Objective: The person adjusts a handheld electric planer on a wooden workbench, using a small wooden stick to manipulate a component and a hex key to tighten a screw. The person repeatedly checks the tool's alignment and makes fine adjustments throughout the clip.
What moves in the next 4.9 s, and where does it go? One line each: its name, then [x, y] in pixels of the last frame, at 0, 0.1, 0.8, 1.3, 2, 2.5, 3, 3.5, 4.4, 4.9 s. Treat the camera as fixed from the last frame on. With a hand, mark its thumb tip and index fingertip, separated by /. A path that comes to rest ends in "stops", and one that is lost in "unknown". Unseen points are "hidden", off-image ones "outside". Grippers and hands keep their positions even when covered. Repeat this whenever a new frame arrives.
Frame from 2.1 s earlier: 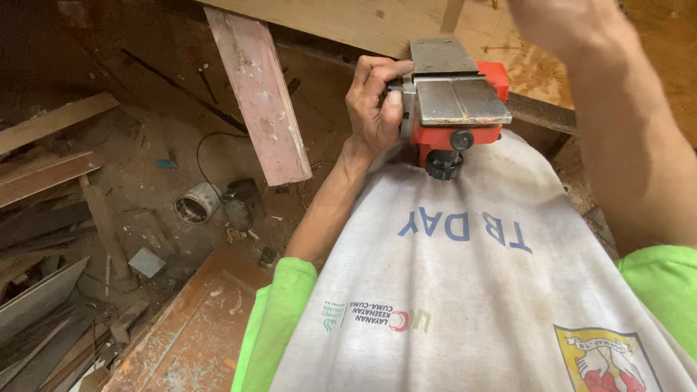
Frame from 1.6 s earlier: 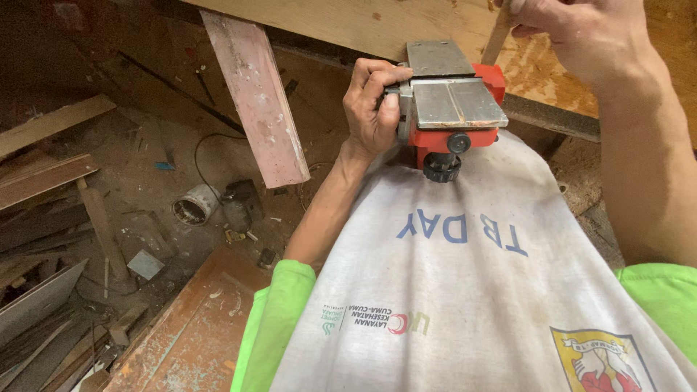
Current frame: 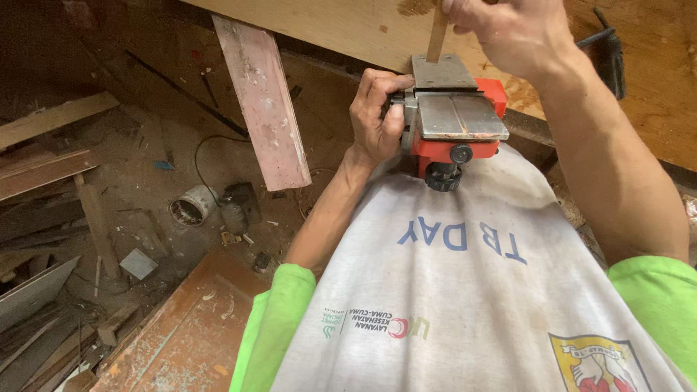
small wooden stick: [438, 28] [438, 36] [436, 47] [463, 49] [500, 51] [502, 48] [469, 51] [438, 53] [434, 49] hidden
right hand: [462, 12]/[455, 11] [448, 20]/[447, 23] [444, 28]/[442, 33] unknown

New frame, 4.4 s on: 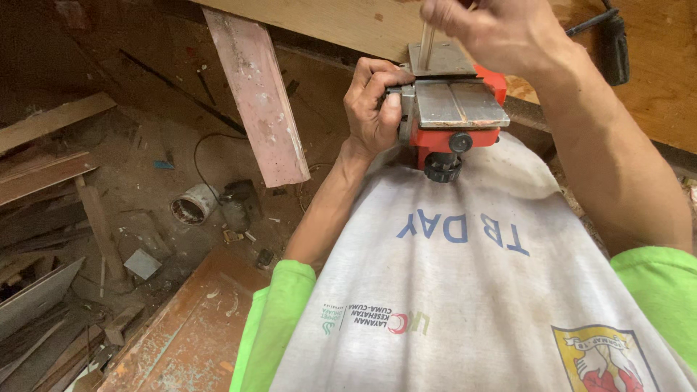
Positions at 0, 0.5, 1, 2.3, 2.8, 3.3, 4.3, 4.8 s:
small wooden stick: [428, 35] hidden hidden hidden hidden hidden [500, 39] [456, 22]
left hand: [397, 94]/[407, 79] [398, 94]/[407, 69] [399, 94]/[406, 73] [393, 98]/[406, 73] [395, 96]/[406, 68] [397, 95]/[408, 70] [396, 97]/[409, 78] [393, 96]/[387, 42]

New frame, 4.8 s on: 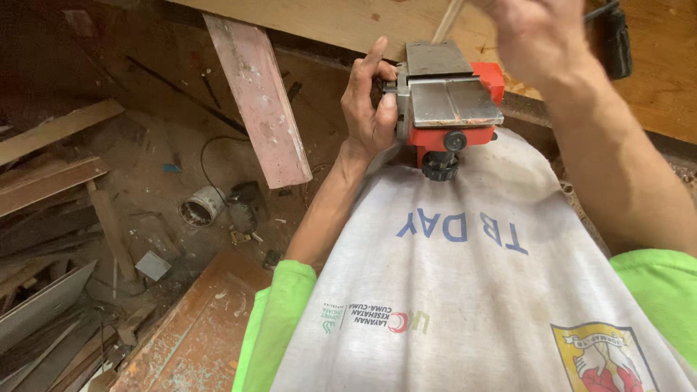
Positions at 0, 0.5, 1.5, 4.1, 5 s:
red electric hand planer: [450, 107] [448, 107] [447, 108] [448, 107] [431, 106]
small wooden stick: [449, 19] [449, 19] hidden hidden [494, 2]
left hand: [388, 94]/[380, 40] [387, 96]/[377, 39] [389, 98]/[403, 79] [389, 97]/[392, 48] [366, 65]/[416, 67]

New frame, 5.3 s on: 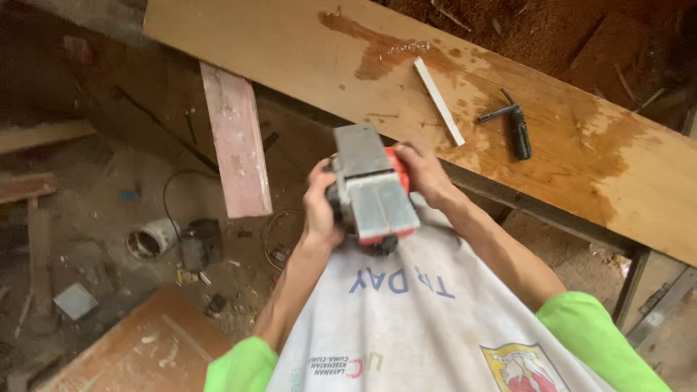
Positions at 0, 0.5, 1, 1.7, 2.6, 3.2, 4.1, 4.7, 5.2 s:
red electric hand planer: [372, 191] [314, 116] [348, 91] [328, 98] [326, 90] [329, 85] [326, 97] stops
black T-shaped wrench with dark green handle: [517, 125] [448, 103] [429, 104] [340, 102] [351, 107] [343, 117] [328, 102] [355, 104] [348, 101]
left hand: [329, 174]/[336, 156] [297, 135]/[267, 93] [333, 90]/[305, 57] [326, 114]/[290, 77] [327, 113]/[291, 76] [332, 118]/[328, 84] [330, 118]/[327, 85] [327, 119]/[322, 88] [326, 119]/[320, 89]
right hand: [397, 149]/[387, 151] [447, 101]/[463, 73] [438, 106]/[443, 94] [370, 103]/[366, 90] [372, 108]/[367, 92] [387, 110]/[369, 81] [382, 97]/[357, 73] [383, 97]/[390, 79] [384, 86]/[372, 80]

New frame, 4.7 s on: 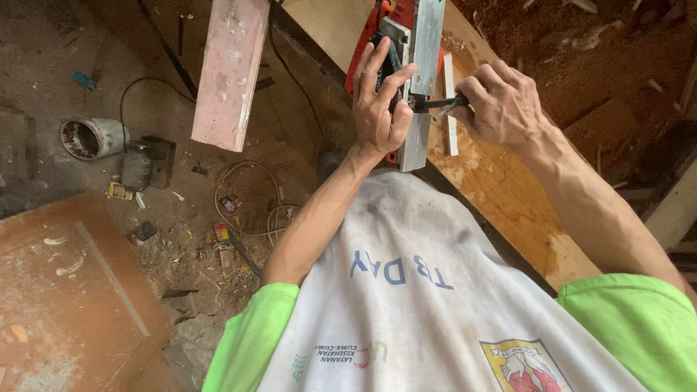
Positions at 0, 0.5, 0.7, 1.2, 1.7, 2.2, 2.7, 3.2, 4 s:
black T-shaped wrench with dark green handle: [455, 102] [456, 98] [447, 100] [450, 100] [452, 92] [480, 89] [468, 100] [483, 93] [464, 110]
left hand: [398, 101]/[410, 67] [397, 100]/[407, 68] [400, 100]/[409, 67] [412, 108]/[422, 86] [410, 95]/[425, 82] [414, 98]/[427, 87] [409, 102]/[424, 91] [409, 106]/[421, 97] [409, 107]/[423, 98]
right hand: [452, 105]/[466, 90] [462, 95]/[457, 84] [456, 104]/[448, 86] [441, 106]/[452, 99] [440, 89]/[441, 77] [472, 94]/[472, 88] [462, 101]/[462, 93] [473, 96]/[468, 91] [462, 117]/[450, 107]

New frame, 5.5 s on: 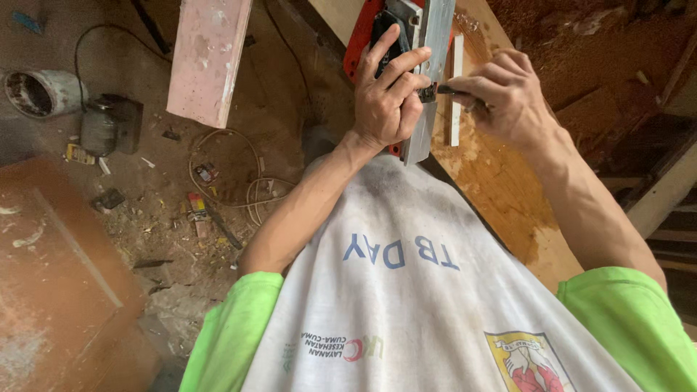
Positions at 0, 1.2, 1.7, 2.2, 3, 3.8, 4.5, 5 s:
black T-shaped wrench with dark green handle: [457, 91] [489, 43] [493, 45] [458, 31] [473, 38] [479, 48] [483, 54] [457, 104]
left hand: [412, 87]/[423, 82] [409, 87]/[421, 80] [407, 90]/[425, 76] [405, 90]/[421, 75] [405, 85]/[415, 79] [404, 92]/[417, 82] [404, 88]/[408, 91] [400, 98]/[407, 97]
right hand: [456, 94]/[451, 83] [438, 93]/[450, 98] [446, 106]/[436, 84] [436, 96]/[433, 96] [428, 88]/[435, 93] [438, 104]/[437, 99] [429, 93]/[444, 99] [444, 109]/[441, 99]

